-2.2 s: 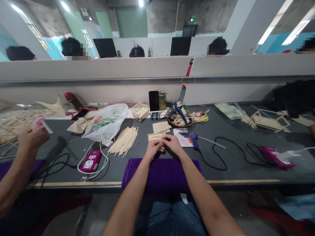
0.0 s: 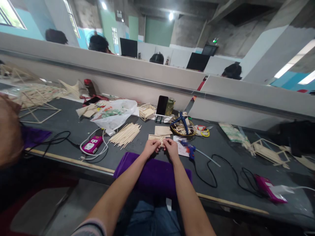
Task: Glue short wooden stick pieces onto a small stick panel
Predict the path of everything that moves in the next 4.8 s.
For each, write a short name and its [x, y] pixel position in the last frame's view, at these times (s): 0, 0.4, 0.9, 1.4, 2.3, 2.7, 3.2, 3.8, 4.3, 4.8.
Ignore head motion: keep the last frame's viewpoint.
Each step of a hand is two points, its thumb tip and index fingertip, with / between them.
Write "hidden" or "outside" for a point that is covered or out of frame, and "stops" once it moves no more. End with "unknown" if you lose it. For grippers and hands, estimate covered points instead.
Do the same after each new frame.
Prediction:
blue hot glue gun: [190, 149] [190, 149] [185, 142] [184, 146] [190, 142] [175, 141] [170, 142] stops
short wooden stick piece: [162, 140] [162, 141] [160, 141] [161, 142] [166, 148] [158, 139] stops
left hand: [163, 141]/[161, 145] [163, 142]/[161, 145] [162, 141]/[160, 145] [163, 142]/[162, 146] [168, 148]/[166, 152] [159, 138]/[158, 142] stops
right hand: [163, 140]/[163, 141] [163, 140]/[163, 142] [182, 142]/[182, 142] [184, 150]/[185, 151] [188, 145]/[190, 144] [173, 145]/[173, 142] [167, 147]/[167, 143] stops

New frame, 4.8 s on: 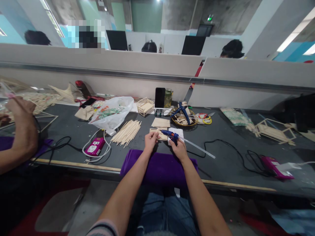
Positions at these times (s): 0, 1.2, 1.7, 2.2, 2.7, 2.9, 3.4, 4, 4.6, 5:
blue hot glue gun: [173, 136] [188, 137] [191, 139] stops
short wooden stick piece: [159, 132] [161, 133] [166, 135] [167, 138] [168, 139] [168, 139] [167, 139] [167, 138] [167, 136] [166, 136]
left hand: [158, 132]/[159, 136] [161, 133]/[161, 136] [165, 136]/[164, 140] [167, 138]/[166, 141] [169, 140]/[168, 144] [169, 141]/[168, 145] [169, 142]/[168, 145] [169, 140]/[166, 144] [167, 138]/[164, 136] [166, 136]/[163, 137]
right hand: [170, 140]/[169, 137] [186, 139]/[188, 143] [170, 134]/[168, 133] [170, 135]/[169, 137] [170, 135]/[170, 138] [170, 136]/[170, 139] [170, 135]/[169, 137] [170, 136]/[168, 135] stops

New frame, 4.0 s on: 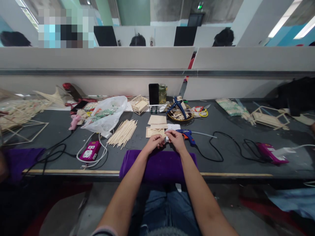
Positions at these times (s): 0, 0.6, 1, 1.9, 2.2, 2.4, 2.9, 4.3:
left hand: [166, 138]/[163, 141] [164, 135]/[161, 134] [162, 134]/[160, 135] [162, 135]/[160, 135] [162, 135]/[160, 135] [162, 135]/[160, 135] [162, 135]/[160, 135] [166, 139]/[163, 137]

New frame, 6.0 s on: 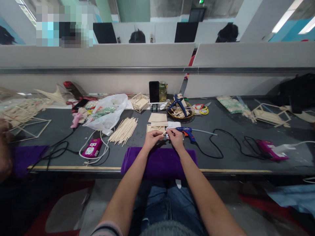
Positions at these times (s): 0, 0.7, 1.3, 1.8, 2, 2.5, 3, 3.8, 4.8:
short wooden stick piece: [165, 133] [164, 132] [163, 132] [162, 131] [162, 132] [162, 132] [162, 133] [158, 134] [158, 134]
left hand: [165, 136]/[163, 134] [163, 132]/[162, 132] [160, 131]/[160, 131] [160, 132]/[159, 129] [160, 132]/[159, 129] [161, 132]/[161, 129] [163, 133]/[163, 132] [155, 128]/[154, 130] [153, 128]/[152, 129]
right hand: [167, 130]/[165, 131] [167, 130]/[165, 131] [165, 132]/[164, 133] [164, 133]/[164, 133] [163, 133]/[163, 134] [164, 133]/[163, 133] [165, 132]/[163, 133] [162, 134]/[161, 135] [162, 134]/[161, 136]

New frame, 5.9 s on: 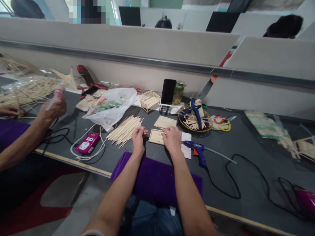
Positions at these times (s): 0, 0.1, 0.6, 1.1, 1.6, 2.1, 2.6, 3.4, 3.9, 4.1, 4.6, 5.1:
handful of short wooden stick pieces: hidden hidden hidden [143, 131] [144, 136] [139, 137] [142, 135] [150, 138] [151, 137] [150, 136] [149, 137] [147, 138]
left hand: [144, 127]/[144, 129] [145, 126]/[145, 129] [146, 126]/[146, 128] [141, 126]/[143, 127] [139, 134]/[144, 130] [134, 134]/[138, 130] [133, 132]/[139, 128] [142, 132]/[150, 128] [141, 131]/[150, 127] [141, 130]/[149, 126] [145, 131]/[150, 129] [156, 136]/[155, 134]
right hand: [163, 132]/[162, 132] [162, 133]/[161, 133] [164, 132]/[163, 134] [164, 130]/[163, 131] [161, 132]/[158, 130] [164, 134]/[163, 136] [157, 136]/[157, 138] [152, 136]/[151, 131] [159, 135]/[158, 134] [153, 141]/[154, 136] [155, 136]/[156, 133] [159, 131]/[159, 131]

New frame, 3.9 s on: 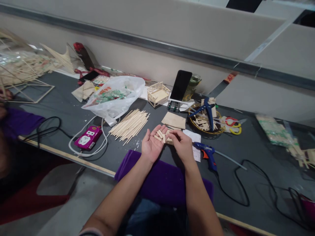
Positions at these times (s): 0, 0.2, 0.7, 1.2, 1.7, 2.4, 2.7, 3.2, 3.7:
short wooden stick piece: [169, 138] [164, 137] [166, 136] [169, 133] [169, 133] [168, 133] [172, 131] [170, 142] [163, 138]
left hand: [150, 128]/[159, 125] [149, 128]/[159, 124] [154, 128]/[160, 127] [168, 136]/[166, 133] [168, 135]/[165, 134] [167, 136]/[164, 133] [160, 129]/[161, 127] [152, 128]/[161, 125] [148, 126]/[160, 122]
right hand: [170, 134]/[168, 133] [163, 141]/[164, 135] [166, 136]/[167, 132] [172, 131]/[171, 130] [174, 130]/[171, 130] [172, 132]/[169, 129] [177, 130]/[176, 128] [163, 137]/[160, 133] [159, 140]/[159, 130]

